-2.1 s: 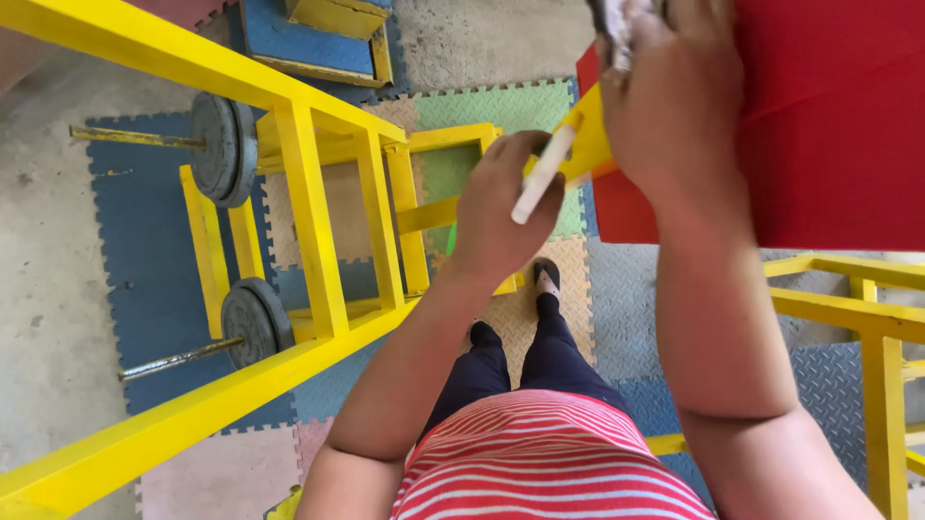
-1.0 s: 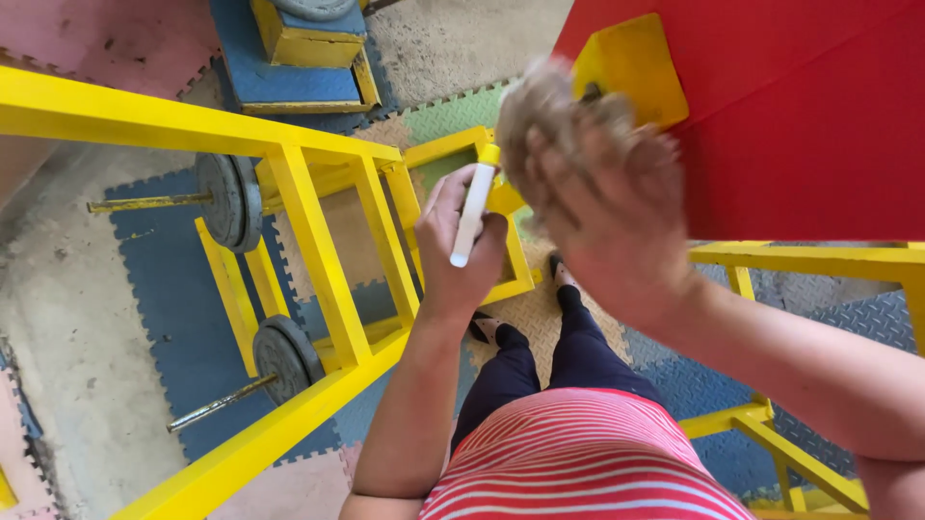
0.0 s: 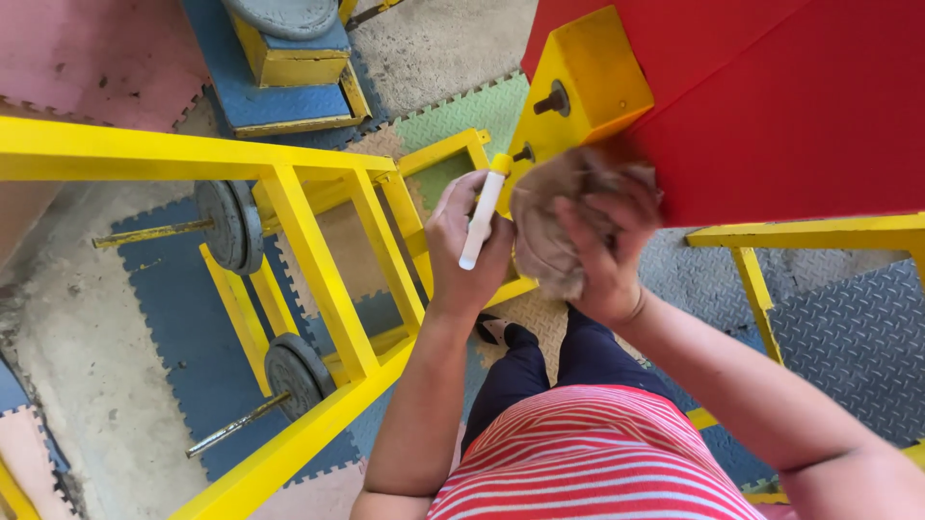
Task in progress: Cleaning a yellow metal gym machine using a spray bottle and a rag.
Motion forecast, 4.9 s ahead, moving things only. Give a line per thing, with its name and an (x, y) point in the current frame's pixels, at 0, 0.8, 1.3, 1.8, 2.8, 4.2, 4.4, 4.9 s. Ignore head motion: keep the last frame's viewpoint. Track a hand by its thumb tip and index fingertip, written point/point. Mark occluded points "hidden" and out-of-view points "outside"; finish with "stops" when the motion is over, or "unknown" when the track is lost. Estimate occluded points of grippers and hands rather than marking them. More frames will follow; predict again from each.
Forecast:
green spray bottle with white and yellow nozzle: (481, 221) (490, 215) (483, 228) (492, 216) (504, 222) (502, 203) (498, 203) (475, 203)
black and beige rag: (571, 217) (537, 211) (538, 137) (504, 141) (540, 203) (554, 194) (549, 195) (529, 201)
left hand: (496, 214)/(489, 174) (496, 210)/(494, 182) (497, 215)/(489, 196) (507, 207)/(490, 186) (514, 210)/(498, 194) (514, 196)/(498, 174) (508, 192)/(495, 172) (484, 196)/(477, 173)
right hand: (541, 248)/(541, 211) (530, 219)/(560, 185) (558, 154)/(555, 157) (507, 131)/(507, 141) (528, 171)/(521, 166) (564, 163)/(549, 157) (552, 167)/(537, 165) (544, 179)/(534, 171)

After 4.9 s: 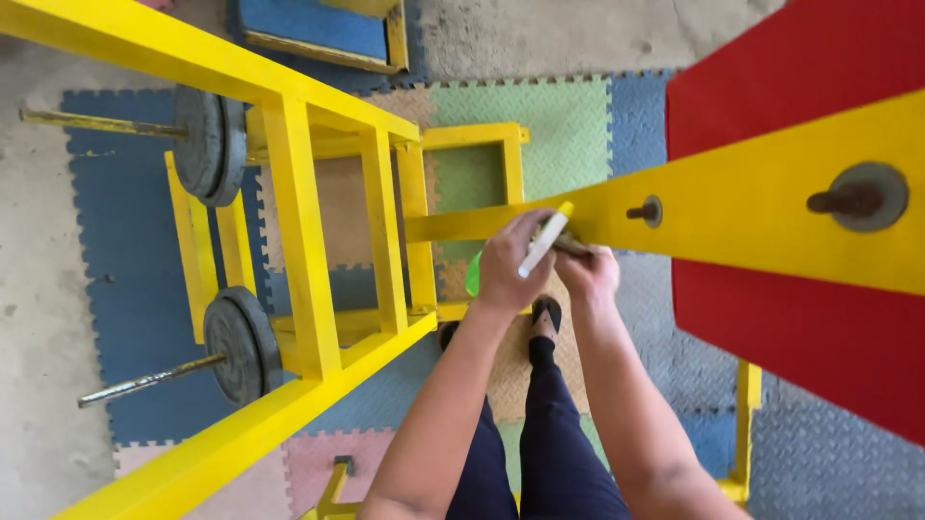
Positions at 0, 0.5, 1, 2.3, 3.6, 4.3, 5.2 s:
green spray bottle with white and yellow nozzle: (535, 250) (517, 236) (523, 235) (588, 279) (634, 369) (572, 297) (545, 275)
black and beige rag: (575, 246) (597, 303) (587, 232) (743, 312) hidden (635, 303) (582, 194)
left hand: (550, 245)/(551, 212) (533, 234)/(535, 196) (536, 237)/(542, 201) (600, 287)/(615, 237) (656, 381)/(714, 313) (590, 287)/(599, 240) (562, 266)/(545, 243)
right hand: (601, 226)/(593, 214) (586, 323)/(628, 272) (569, 260)/(576, 229) (700, 357)/(703, 283) unknown

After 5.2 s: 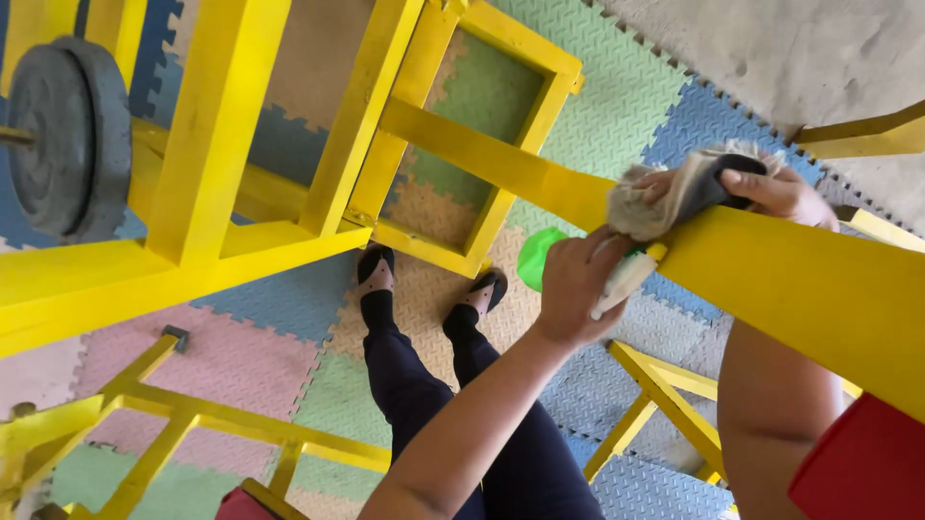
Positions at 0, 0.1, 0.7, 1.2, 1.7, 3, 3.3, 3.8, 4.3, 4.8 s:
green spray bottle with white and yellow nozzle: (604, 279) (595, 273) (594, 247) (609, 250) (583, 231) (547, 206) (563, 217) (571, 210) (565, 196) (618, 207)
black and beige rag: (682, 191) (660, 190) (648, 180) (613, 270) (653, 286) (589, 159) (633, 180) (590, 304) (674, 228) (607, 170)
left hand: (632, 277)/(640, 237) (618, 274)/(621, 233) (614, 248)/(638, 199) (639, 254)/(679, 204) (601, 233)/(653, 184) (558, 201)/(583, 156) (580, 219)/(607, 175) (600, 214)/(639, 157) (585, 198)/(643, 141) (633, 219)/(700, 174)
right hand: (723, 169)/(701, 170) (689, 182)/(669, 184) (632, 212)/(631, 194) (657, 240)/(637, 217) (701, 286)/(678, 240) (591, 171)/(578, 171) (631, 209)/(619, 199) (583, 320)/(595, 290) (626, 263)/(663, 213) (596, 184)/(638, 183)

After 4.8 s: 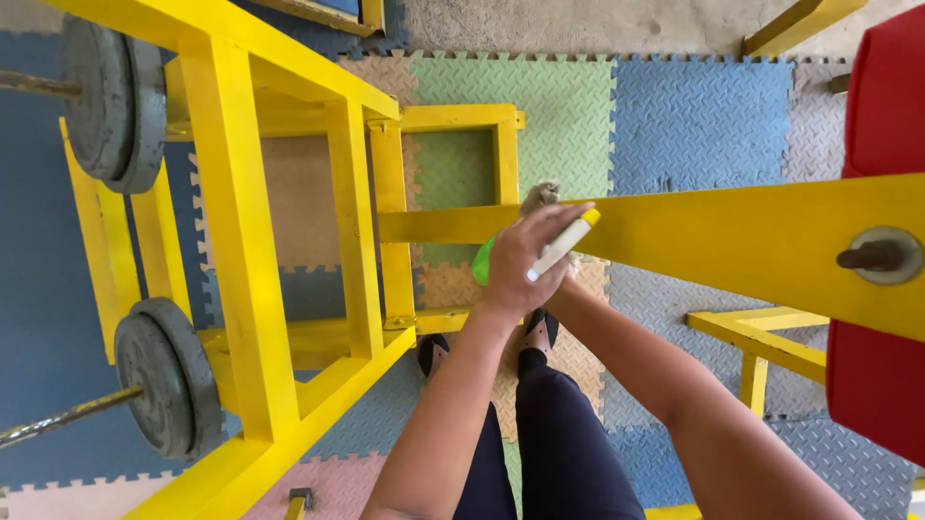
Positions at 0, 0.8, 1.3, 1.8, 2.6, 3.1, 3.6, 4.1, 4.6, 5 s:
green spray bottle with white and yellow nozzle: (546, 254) (713, 325) (921, 406) outside outside outside outside outside outside outside
black and beige rag: (546, 209) (638, 211) (728, 237) (774, 276) hidden outside outside outside outside outside
left hand: (566, 254)/(587, 205) (732, 316)/(809, 241) (921, 414)/outside outside outside outside outside outside outside outside
right hand: (544, 223)/(574, 207) (644, 229)/(623, 201) (697, 280)/(677, 229) (739, 293)/(758, 240) unknown

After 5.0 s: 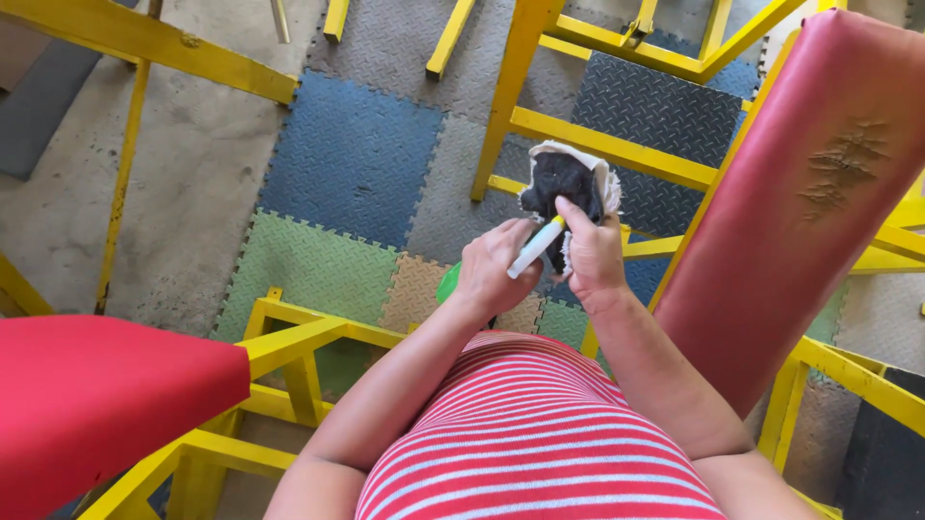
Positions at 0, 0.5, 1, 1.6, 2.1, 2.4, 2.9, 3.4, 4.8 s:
green spray bottle with white and yellow nozzle: (523, 257) (562, 219) (572, 220) (585, 189) (565, 144) (559, 126) (542, 113) (548, 118) (570, 119)
black and beige rag: (569, 191) (606, 158) (617, 161) (631, 146) (594, 166) (651, 121) (589, 105) (657, 120) (683, 140)
left hand: (532, 260)/(536, 230) (574, 222)/(578, 188) (584, 214)/(590, 186) (591, 189)/(600, 168) (580, 148)/(577, 126) (579, 127)/(577, 110) (561, 108)/(556, 99) (564, 119)/(563, 107) (580, 120)/(579, 96)
right hand: (561, 200)/(573, 170) (597, 171)/(603, 149) (610, 168)/(612, 152) (623, 150)/(622, 139) (599, 155)/(588, 151) (636, 124)/(632, 128) (571, 127)/(581, 93) (627, 110)/(641, 119) (648, 144)/(690, 132)

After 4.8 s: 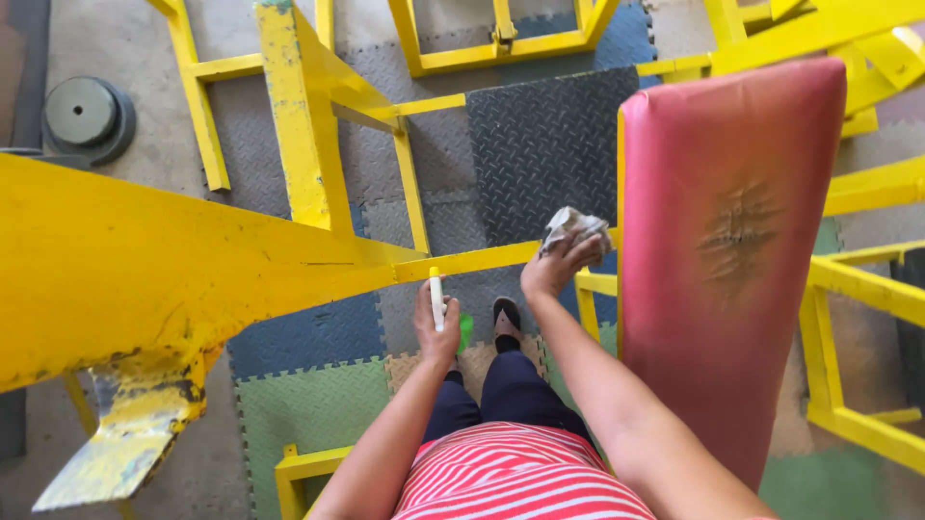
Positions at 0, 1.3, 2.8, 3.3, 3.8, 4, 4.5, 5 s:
green spray bottle with white and yellow nozzle: (441, 308) (367, 350) (299, 400) (289, 398) (259, 408) (260, 425) (229, 444) (220, 457)
black and beige rag: (575, 234) (406, 283) (342, 251) (322, 253) (260, 266) (170, 250) (218, 312) (303, 333)
left hand: (452, 301)/(439, 279) (378, 344)/(351, 327) (312, 402)/(276, 369) (299, 401)/(264, 364) (273, 417)/(231, 379) (273, 434)/(232, 391) (243, 454)/(206, 408) (235, 472)/(205, 424)
right hand: (544, 248)/(577, 226) (407, 291)/(389, 280) (320, 278)/(311, 256) (310, 315)/(302, 274) (269, 331)/(256, 295) (157, 304)/(125, 255) (209, 348)/(177, 315) (288, 334)/(289, 288)

